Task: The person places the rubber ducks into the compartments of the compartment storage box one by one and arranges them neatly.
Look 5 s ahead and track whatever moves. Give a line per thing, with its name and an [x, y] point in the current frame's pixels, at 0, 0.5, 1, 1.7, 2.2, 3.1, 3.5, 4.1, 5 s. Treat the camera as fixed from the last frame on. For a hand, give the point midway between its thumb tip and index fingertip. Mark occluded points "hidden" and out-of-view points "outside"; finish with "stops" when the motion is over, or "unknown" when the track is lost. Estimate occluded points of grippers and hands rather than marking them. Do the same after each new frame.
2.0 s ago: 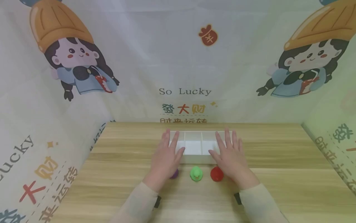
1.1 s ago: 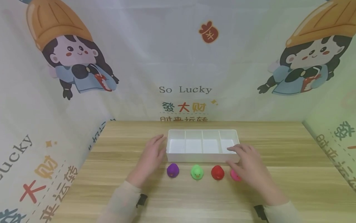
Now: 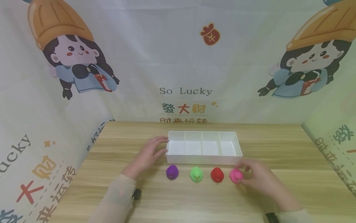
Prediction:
pink rubber duck: [236, 176] [236, 176] [237, 176] [234, 173] [231, 170] [218, 158] [212, 156] [206, 151] [195, 145]
right hand: [226, 170] [227, 175] [228, 174] [226, 169] [222, 167] [209, 156] [205, 153] [199, 148] [188, 143]

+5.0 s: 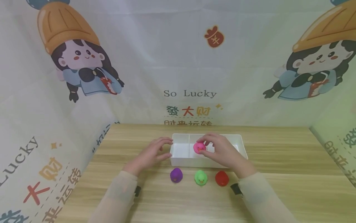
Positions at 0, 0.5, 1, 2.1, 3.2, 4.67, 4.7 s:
pink rubber duck: [200, 147] [196, 146] [193, 145] [186, 146] [182, 147] [181, 151] [181, 151]
right hand: [193, 145] [189, 144] [185, 143] [179, 144] [176, 145] [174, 148] [174, 148]

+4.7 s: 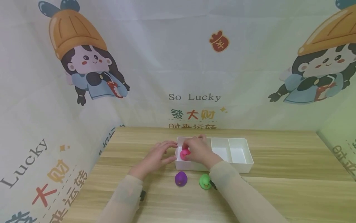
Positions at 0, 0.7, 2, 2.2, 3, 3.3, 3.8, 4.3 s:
right hand: [179, 151] [178, 150] [187, 148] [190, 150] [197, 152] [201, 154] [206, 158] [212, 161]

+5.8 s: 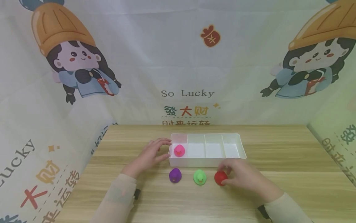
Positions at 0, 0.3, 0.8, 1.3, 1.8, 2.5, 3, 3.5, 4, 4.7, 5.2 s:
red rubber duck: [221, 178] [221, 178] [221, 178] [221, 177] [218, 176] [216, 173] [214, 169] [211, 165] [211, 163] [208, 159] [206, 155]
right hand: [213, 173] [213, 174] [213, 175] [212, 175] [211, 173] [208, 170] [207, 167] [205, 163] [203, 161] [201, 156] [199, 153]

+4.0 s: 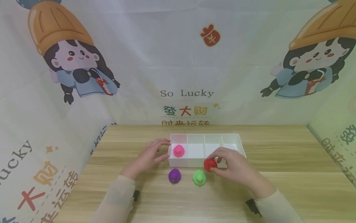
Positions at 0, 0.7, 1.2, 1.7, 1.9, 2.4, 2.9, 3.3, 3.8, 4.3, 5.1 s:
red rubber duck: [210, 164] [208, 159] [206, 155] [206, 154] [205, 153] [203, 151] [201, 150] [199, 149] [197, 149] [196, 150] [196, 152]
right hand: [203, 161] [201, 156] [199, 153] [198, 152] [197, 151] [196, 149] [193, 147] [191, 147] [189, 146] stops

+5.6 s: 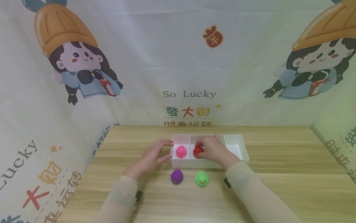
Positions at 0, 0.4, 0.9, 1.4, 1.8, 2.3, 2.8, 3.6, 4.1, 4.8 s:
right hand: [190, 149] [191, 150] [191, 150] [189, 147] [192, 145] [194, 147] [195, 151] [195, 158] [196, 163] [196, 166]

